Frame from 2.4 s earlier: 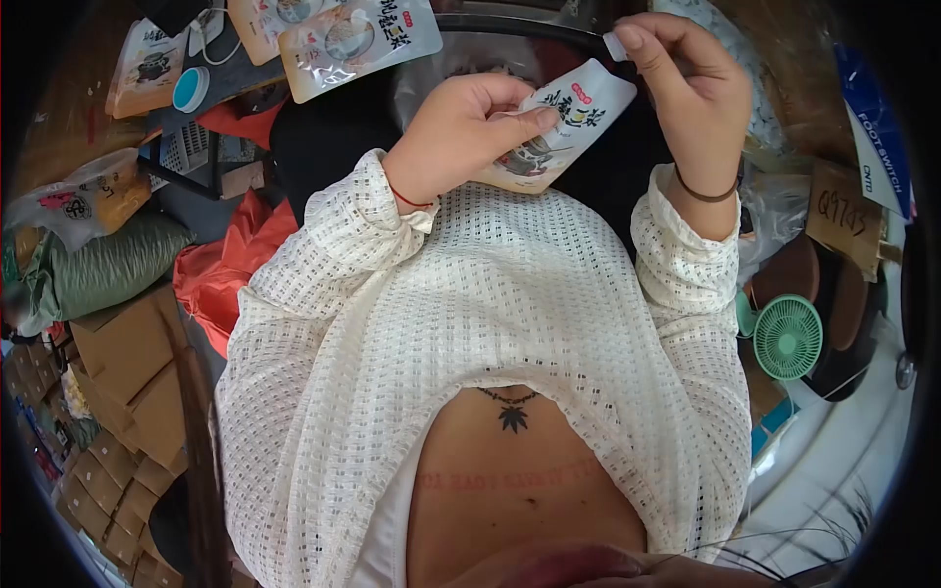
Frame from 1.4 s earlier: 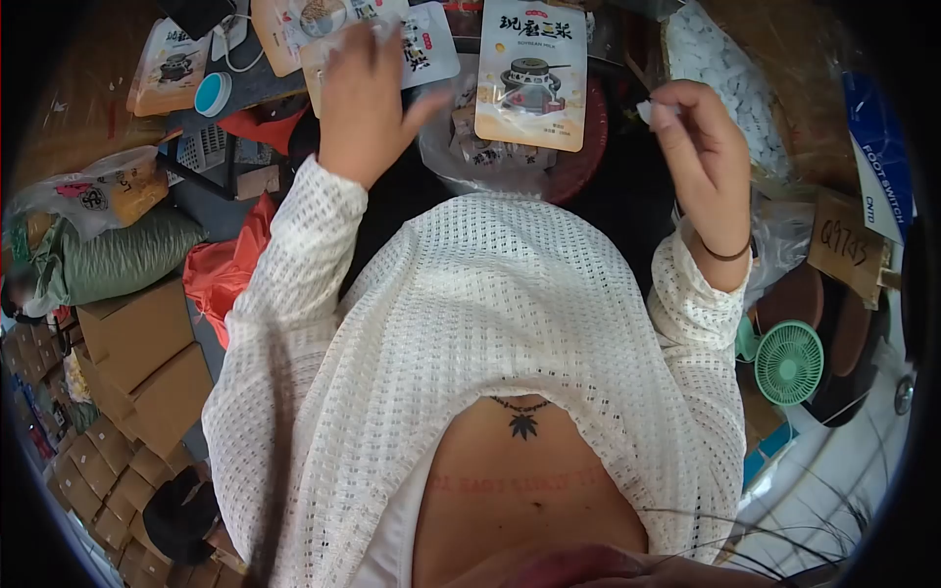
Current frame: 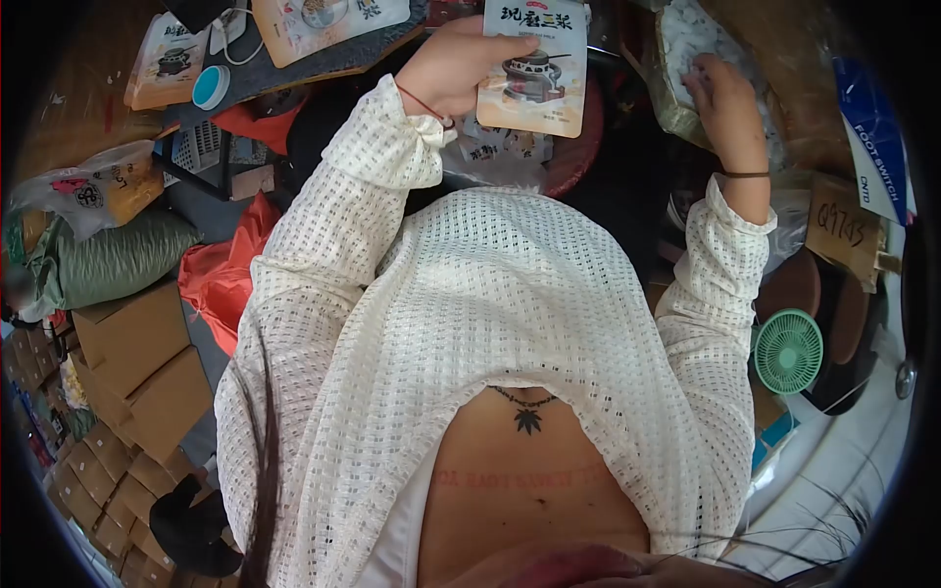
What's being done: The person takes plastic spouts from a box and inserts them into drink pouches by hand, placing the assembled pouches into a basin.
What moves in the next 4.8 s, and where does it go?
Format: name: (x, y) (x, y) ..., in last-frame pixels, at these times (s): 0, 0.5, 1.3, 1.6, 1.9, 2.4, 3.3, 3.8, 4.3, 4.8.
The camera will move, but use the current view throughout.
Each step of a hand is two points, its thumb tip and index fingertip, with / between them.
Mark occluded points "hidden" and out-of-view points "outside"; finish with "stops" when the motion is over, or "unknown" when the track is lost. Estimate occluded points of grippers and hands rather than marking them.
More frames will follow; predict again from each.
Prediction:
white and orange drink pouch: (332, 18) (391, 33) (574, 134) (579, 145) (535, 69) (538, 65) (523, 99) hidden hidden hidden
white plastic spout: hidden hidden (611, 59) (609, 60) hidden hidden (527, 28) hidden hidden hidden
left hand: (535, 36)/(536, 28) (391, 51)/(392, 41) (570, 128)/(572, 130) (579, 142)/(593, 141) (531, 54)/(549, 52) (518, 50)/(532, 49) (509, 113)/(509, 100) (513, 147)/(512, 135) (520, 152)/(523, 131) (556, 501)/(748, 458)
right hand: (690, 75)/(695, 55) (715, 56)/(716, 43) (622, 58)/(621, 44) (646, 63)/(629, 29) (619, 140)/(610, 127) (841, 458)/(842, 398) (815, 543)/(852, 507) (801, 551)/(841, 518) unknown

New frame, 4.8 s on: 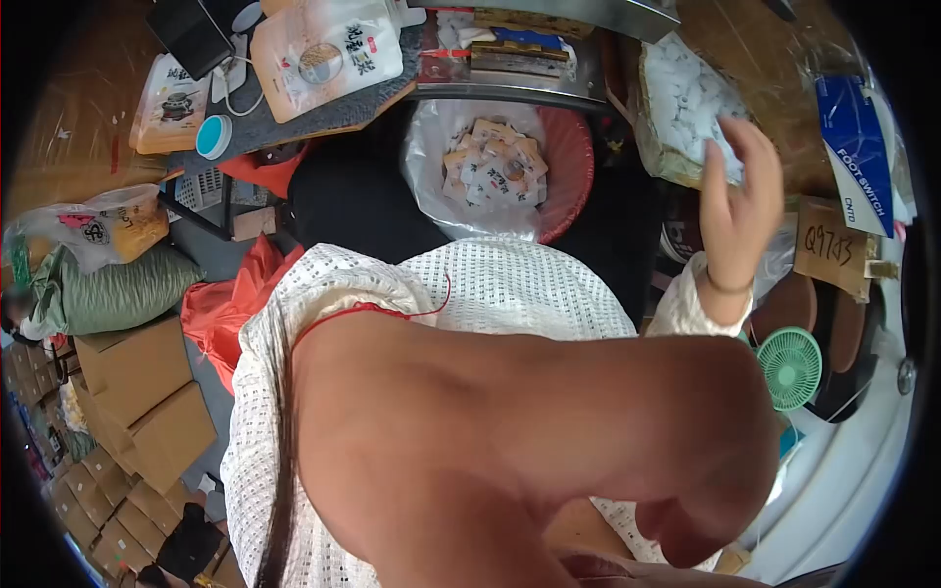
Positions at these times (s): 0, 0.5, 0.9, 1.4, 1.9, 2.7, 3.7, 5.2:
white and orange drink pouch: (326, 60) (326, 60) (363, 103) (504, 159) (555, 210) (522, 116) hidden hidden
white and orange drink pouch: hidden hidden hidden (331, 62) (331, 62) (331, 62) (551, 204) (525, 113)
white plastic spout: hidden hidden hidden (607, 122) (596, 139) hidden hidden hidden
white plastic spout: hidden hidden hidden (656, 141) (648, 137) (639, 134) (596, 129) hidden
left hand: (539, 537)/(697, 504) (447, 180)/(446, 63) (363, 117)/(382, 85) (518, 173)/(512, 168) (567, 204)/(574, 207) (522, 100)/(535, 94) (551, 187)/(561, 196) (522, 110)/(541, 104)
right hand: (720, 149)/(730, 119) (665, 99)/(657, 65) (713, 95)/(711, 71) (610, 126)/(605, 112) (607, 143)/(601, 136) (628, 143)/(626, 117) (601, 115)/(601, 110) (668, 94)/(674, 74)

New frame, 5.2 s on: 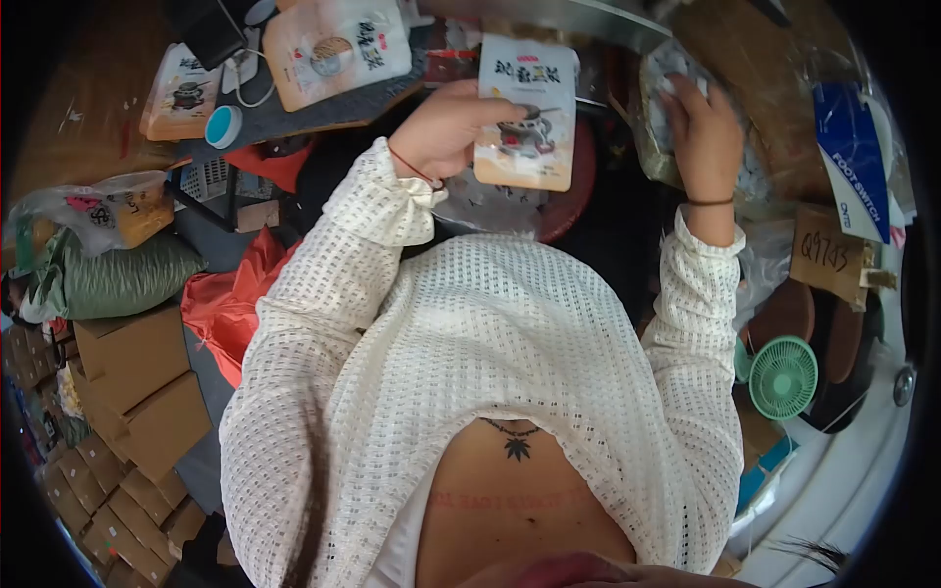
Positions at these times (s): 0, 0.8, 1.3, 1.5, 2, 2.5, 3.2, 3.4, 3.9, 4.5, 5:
white and orange drink pouch: (337, 51) (481, 126) (547, 166) (539, 169) (546, 207) (519, 120) (517, 114) hidden hidden hidden hidden
white and orange drink pouch: hidden (339, 54) (339, 54) (339, 54) (339, 54) (339, 54) (386, 90) (459, 112) (548, 196) (528, 116) (525, 115)
white and orange drink pouch: hidden hidden hidden hidden hidden hidden hidden (338, 49) (338, 49) (338, 49) (396, 75)
white plastic spout: hidden (671, 105) (642, 112) (632, 121) (591, 141) hidden hidden hidden hidden hidden hidden
left hand: (523, 111)/(542, 105) (475, 151)/(472, 142) (521, 182)/(518, 183) (520, 187)/(516, 186) (541, 212)/(550, 211) (515, 106)/(527, 100) (369, 110)/(373, 90) (447, 129)/(444, 128) (536, 199)/(543, 201) (522, 105)/(522, 97) (391, 106)/(396, 89)
right hand: (668, 99)/(674, 80) (675, 115)/(675, 94) (649, 123)/(626, 105) (629, 128)/(617, 107) (596, 137)/(588, 112) (559, 231)/(563, 234) (513, 193)/(514, 192) (508, 231)/(503, 226) (592, 126)/(588, 106) (685, 102)/(687, 81) (713, 102)/(714, 85)

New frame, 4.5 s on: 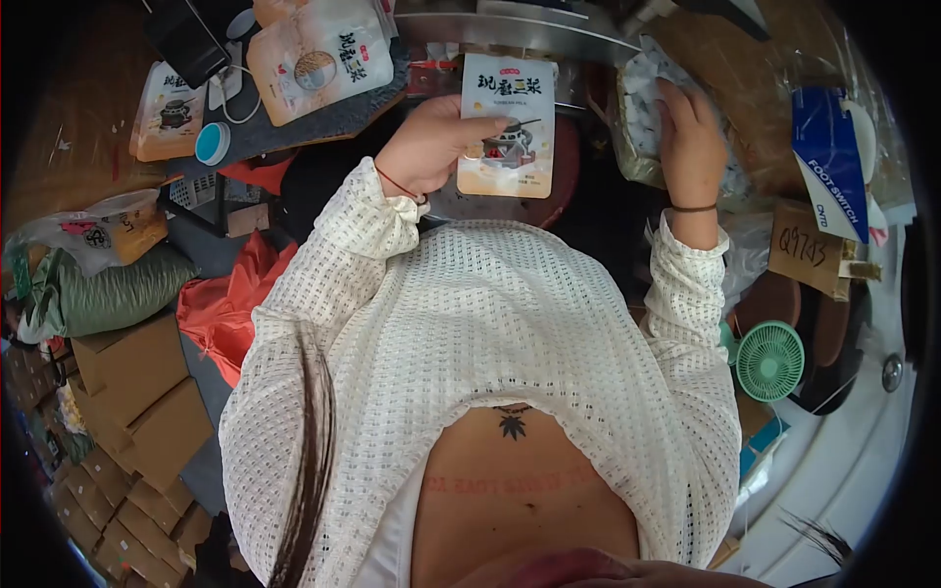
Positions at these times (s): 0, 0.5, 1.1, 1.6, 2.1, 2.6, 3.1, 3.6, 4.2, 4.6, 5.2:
white and orange drink pouch: (321, 63) (379, 90) (515, 168) (541, 192) (500, 126) (499, 127) hidden hidden hidden hidden hidden
white and orange drink pouch: hidden hidden (323, 68) (323, 68) (323, 68) (420, 116) (521, 182) (538, 181) (498, 126) (500, 126) hidden
white and orange drink pouch: hidden hidden hidden hidden hidden (322, 71) (322, 71) (322, 71) (322, 71) (349, 78) (505, 154)
white plastic spout: hidden (695, 112) (559, 107) (574, 123) hidden hidden hidden hidden hidden hidden hidden
white plastic spout: hidden hidden (600, 119) (601, 119) (601, 120) (519, 135) (550, 117) (569, 119) hidden hidden hidden
white plastic spout: hidden hidden hidden hidden hidden hidden hidden hidden (620, 125) (596, 117) (539, 93)
left hand: (501, 117)/(502, 106) (375, 122)/(379, 105) (514, 173)/(517, 177) (548, 193)/(555, 198) (498, 114)/(501, 97) (415, 131)/(421, 121) (530, 171)/(538, 178) (538, 177)/(540, 178) (502, 122)/(516, 113) (376, 97)/(360, 61) (498, 154)/(499, 157)
right hand: (662, 105)/(664, 84) (690, 106)/(692, 89) (557, 113)/(562, 101) (570, 126)/(564, 108) (594, 128)/(578, 112) (528, 133)/(520, 120) (558, 117)/(552, 103) (592, 112)/(584, 100) (608, 134)/(598, 115) (598, 123)/(592, 105) (540, 91)/(534, 77)

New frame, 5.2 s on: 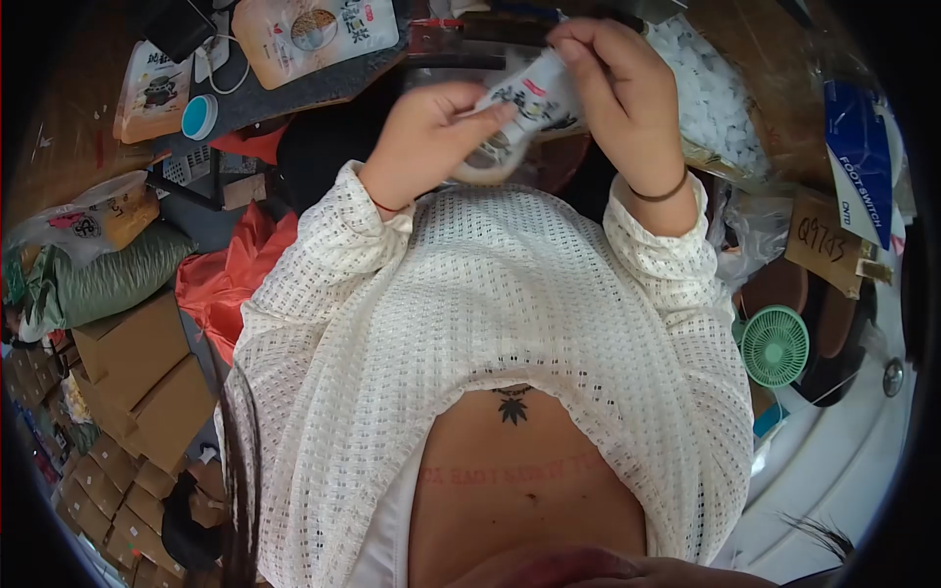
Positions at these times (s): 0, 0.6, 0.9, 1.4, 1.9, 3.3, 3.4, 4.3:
white and orange drink pouch: (518, 118) (553, 147) (557, 161) (511, 87) (511, 89) hidden hidden hidden
white and orange drink pouch: (316, 31) (316, 31) (316, 31) (316, 31) (370, 60) (508, 88) (509, 89) hidden
white and orange drink pouch: hidden hidden hidden hidden hidden (313, 33) (313, 33) (523, 131)
white plastic spout: (559, 53) (601, 76) hidden hidden hidden hidden hidden hidden
white plastic spout: hidden hidden hidden hidden hidden (613, 98) (622, 94) (560, 74)
left hand: (509, 118)/(510, 121) (556, 150)/(556, 147) (564, 157)/(573, 160) (512, 72)/(524, 65) (371, 76)/(377, 45) (502, 68)/(503, 53) (427, 26)/outside (521, 132)/(514, 141)
right hand: (560, 50)/(552, 35) (605, 72)/(604, 65) (601, 88)/(597, 75) (675, 83)/(675, 60) (694, 77)/(695, 70) (606, 102)/(601, 84) (612, 101)/(610, 83) (568, 71)/(562, 63)

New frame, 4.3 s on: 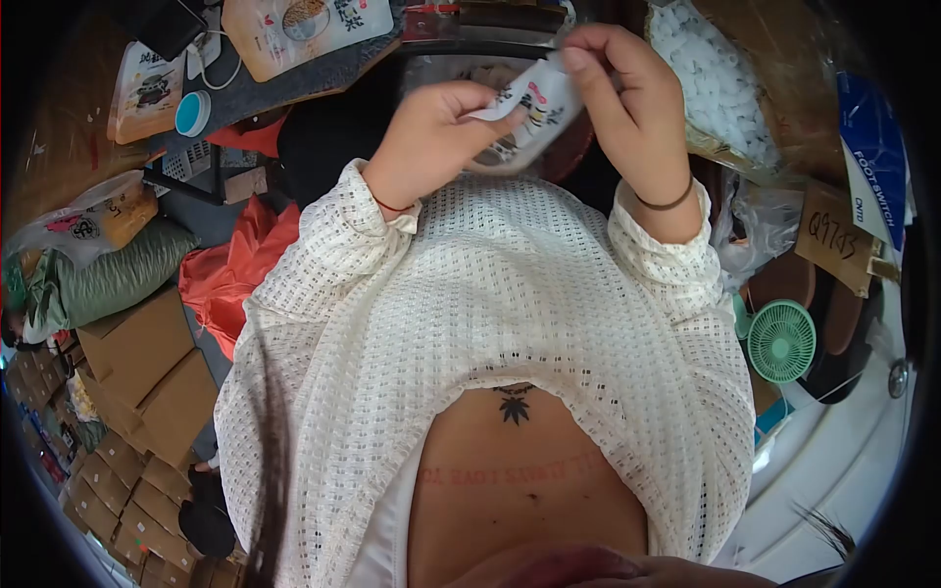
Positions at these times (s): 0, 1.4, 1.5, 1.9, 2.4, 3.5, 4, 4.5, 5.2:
white and orange drink pouch: (523, 118) (512, 76) (512, 76) hidden hidden hidden hidden hidden hidden
white and orange drink pouch: (306, 25) (358, 56) (381, 37) (518, 103) (559, 143) (514, 77) hidden hidden hidden
white and orange drink pouch: hidden hidden hidden (309, 20) (309, 20) (365, 31) (502, 108) (551, 131) (510, 74)
white plastic spout: hidden (691, 77) (638, 72) (558, 21) hidden hidden hidden hidden hidden
left hand: (521, 119)/(515, 129) (370, 63)/(378, 42) (370, 65)/(378, 51) (511, 102)/(515, 103) (558, 126)/(568, 138) (368, 57)/(366, 38) (496, 107)/(503, 105) (536, 138)/(534, 135) (510, 63)/(522, 53)
right hand: (570, 53)/(564, 46) (699, 80)/(694, 65) (649, 75)/(643, 62) (578, 38)/(569, 30) (605, 70)/(599, 59) (699, 63)/(704, 45) (699, 74)/(698, 59) (615, 88)/(608, 68) (650, 88)/(646, 62)

